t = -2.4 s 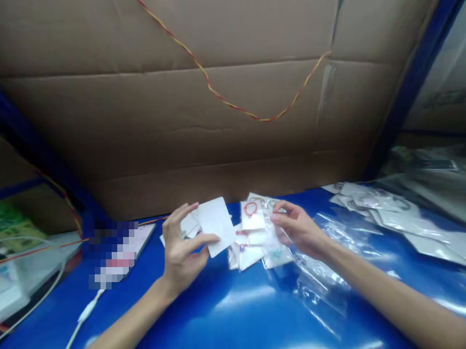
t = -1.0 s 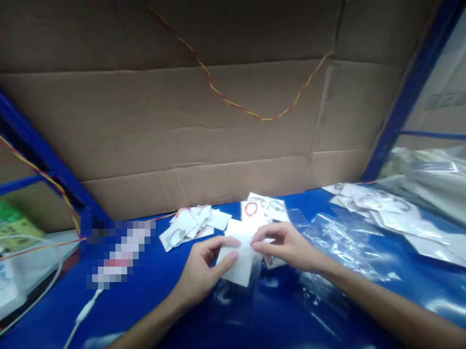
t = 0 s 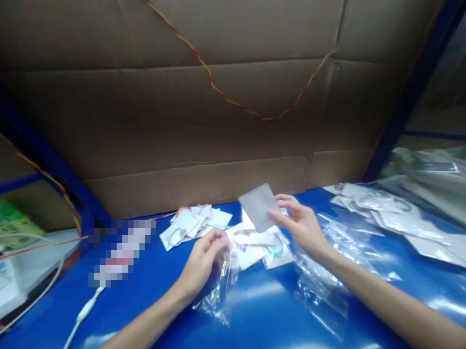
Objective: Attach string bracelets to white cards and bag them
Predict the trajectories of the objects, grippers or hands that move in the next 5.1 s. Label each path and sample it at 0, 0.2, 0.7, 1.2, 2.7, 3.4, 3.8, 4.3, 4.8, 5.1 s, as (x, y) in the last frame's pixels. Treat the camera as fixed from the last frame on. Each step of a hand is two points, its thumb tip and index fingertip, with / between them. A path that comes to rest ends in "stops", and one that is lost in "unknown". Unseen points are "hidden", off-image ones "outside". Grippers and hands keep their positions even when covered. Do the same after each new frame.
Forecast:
white bracelet card: (260, 207) (265, 210) (260, 236) (253, 233) (260, 232) (253, 245) (246, 243) (242, 266) (234, 276) (234, 283)
clear plastic bag: (219, 286) (227, 286) (223, 286) (225, 291) (224, 289) (226, 298) (230, 298) (236, 292) (233, 281) (234, 285)
left hand: (229, 237)/(224, 246) (234, 238)/(229, 247) (242, 249)/(238, 254) (245, 252)/(238, 262) (242, 246)/(237, 253) (246, 255)/(240, 264) (244, 251)/(238, 260) (245, 258)/(244, 259) (240, 247)/(237, 250) (239, 250)/(238, 249)
right hand: (271, 213)/(270, 211) (271, 213)/(272, 211) (264, 234)/(263, 231) (264, 230)/(264, 204) (270, 223)/(277, 230) (262, 232)/(257, 218) (262, 229)/(258, 210) (256, 244)/(247, 237) (255, 264)/(240, 241) (254, 267)/(241, 251)

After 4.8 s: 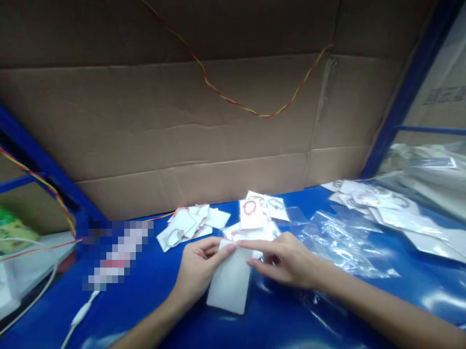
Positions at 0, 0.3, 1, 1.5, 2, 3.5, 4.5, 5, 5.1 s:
white bracelet card: (232, 277) (232, 284) (240, 277) (241, 281) (237, 282) (236, 284) (240, 294) (239, 284) (238, 283)
clear plastic bag: (231, 282) (232, 286) (240, 275) (241, 278) (237, 278) (237, 280) (241, 290) (239, 279) (239, 278)
white bracelet card: (172, 235) (172, 235) (181, 223) (187, 221) (174, 233) stops
left hand: (237, 248)/(235, 250) (237, 250)/(236, 249) (186, 234)/(179, 228) (191, 228)/(190, 223) (233, 247)/(236, 244) (242, 251)/(241, 256) (248, 261)/(250, 258) (243, 256)/(246, 253) (242, 255)/(245, 252)
right hand: (253, 265)/(238, 242) (251, 268)/(238, 252) (251, 250)/(247, 249) (250, 254)/(245, 251) (249, 253)/(243, 250) (256, 239)/(249, 239) (252, 248)/(243, 235) (256, 238)/(252, 228) (256, 238)/(252, 228)

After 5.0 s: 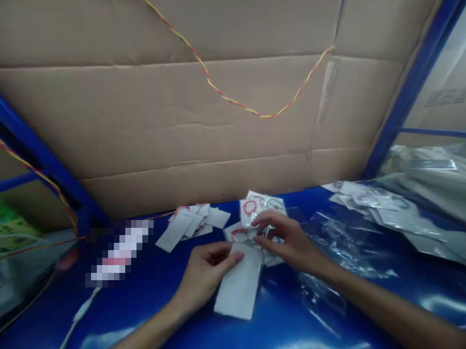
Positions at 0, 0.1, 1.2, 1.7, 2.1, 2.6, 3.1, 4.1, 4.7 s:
white bracelet card: (239, 282) (238, 281) (239, 272) (237, 273) (236, 271) (247, 269) (248, 279) (246, 282) (247, 277)
clear plastic bag: (240, 277) (239, 276) (239, 272) (237, 273) (236, 271) (247, 267) (248, 275) stops
left hand: (243, 255)/(246, 252) (243, 254)/(246, 251) (240, 248)/(242, 247) (240, 251)/(241, 249) (236, 241)/(232, 242) (238, 243)/(239, 248) (235, 251)/(239, 250) (236, 249)/(236, 255) (245, 253)/(243, 253)
right hand: (256, 237)/(252, 227) (256, 237)/(253, 228) (262, 229)/(259, 228) (253, 258)/(244, 250) (257, 234)/(255, 221) (254, 241)/(249, 238) (259, 236)/(249, 235) (250, 252)/(245, 253) (249, 251)/(246, 248)

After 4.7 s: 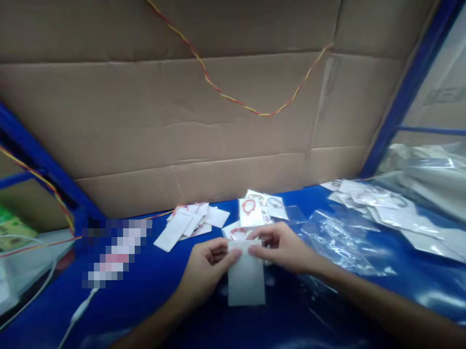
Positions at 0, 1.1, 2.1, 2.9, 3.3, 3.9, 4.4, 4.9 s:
white bracelet card: (246, 275) (247, 261) (260, 195) (256, 209) stops
clear plastic bag: (246, 274) (247, 261) (260, 195) (256, 209) stops
white bracelet card: (173, 231) (173, 231) (173, 231) (177, 224) (183, 225) (211, 247) (212, 253) (212, 253)
left hand: (244, 251)/(242, 252) (235, 244)/(231, 255) (229, 238)/(224, 222) (195, 228)/(196, 211) (201, 226)/(205, 219) (211, 230)/(205, 219) (213, 235)/(210, 224) (213, 235)/(210, 224)
right hand: (248, 249)/(244, 247) (252, 234)/(249, 242) (272, 203)/(278, 214) (269, 217)/(261, 200) (263, 227)/(254, 211) (273, 214)/(267, 211) (307, 263)/(301, 242) (309, 271)/(296, 245)

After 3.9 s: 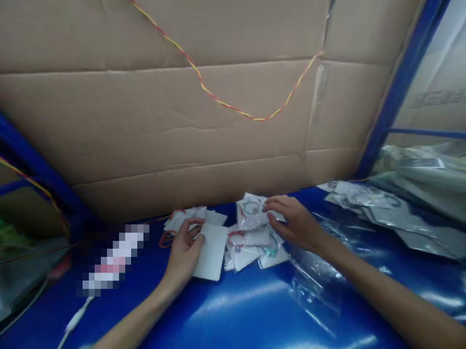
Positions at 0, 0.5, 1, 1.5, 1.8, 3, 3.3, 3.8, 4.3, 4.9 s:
white bracelet card: (209, 251) (210, 257) (210, 257) (210, 257) (210, 257) (240, 259) (242, 239) (245, 253) (250, 260) (251, 259)
clear plastic bag: hidden (310, 268) (308, 268) (308, 259) (305, 249) (256, 272) (258, 259) (247, 274) (243, 271) (245, 278)
left hand: (209, 234)/(203, 223) (211, 239)/(208, 228) (211, 239)/(208, 227) (210, 239)/(209, 227) (210, 240)/(208, 228) (235, 254)/(232, 241) (228, 248)/(228, 239) (227, 258)/(236, 249) (234, 252)/(234, 254) (230, 248)/(234, 251)
right hand: (269, 216)/(264, 214) (304, 265)/(298, 244) (307, 273)/(294, 247) (297, 245)/(298, 242) (300, 230)/(303, 230) (250, 241)/(246, 244) (258, 226)/(251, 230) (249, 239)/(246, 246) (247, 248)/(248, 253) (250, 244)/(247, 250)

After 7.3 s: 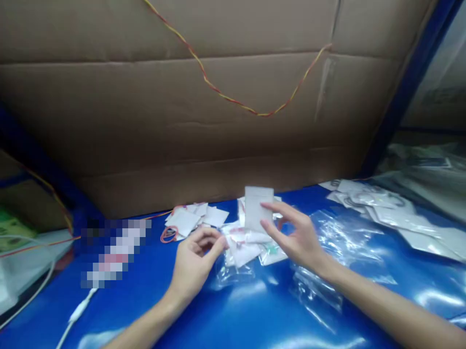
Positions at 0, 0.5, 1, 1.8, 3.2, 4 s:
white bracelet card: (259, 209) (253, 240) (252, 242) (239, 234) (253, 237) (270, 214)
clear plastic bag: (233, 264) (238, 273) (237, 271) (245, 272) (249, 284) (230, 288)
left hand: (227, 237)/(222, 242) (238, 250)/(236, 248) (236, 244)/(236, 244) (243, 256)/(247, 250) (246, 267)/(253, 263) (237, 246)/(236, 238)
right hand: (264, 222)/(262, 206) (249, 253)/(242, 235) (251, 253)/(247, 242) (252, 250)/(247, 248) (254, 237)/(256, 239) (269, 212)/(280, 183)

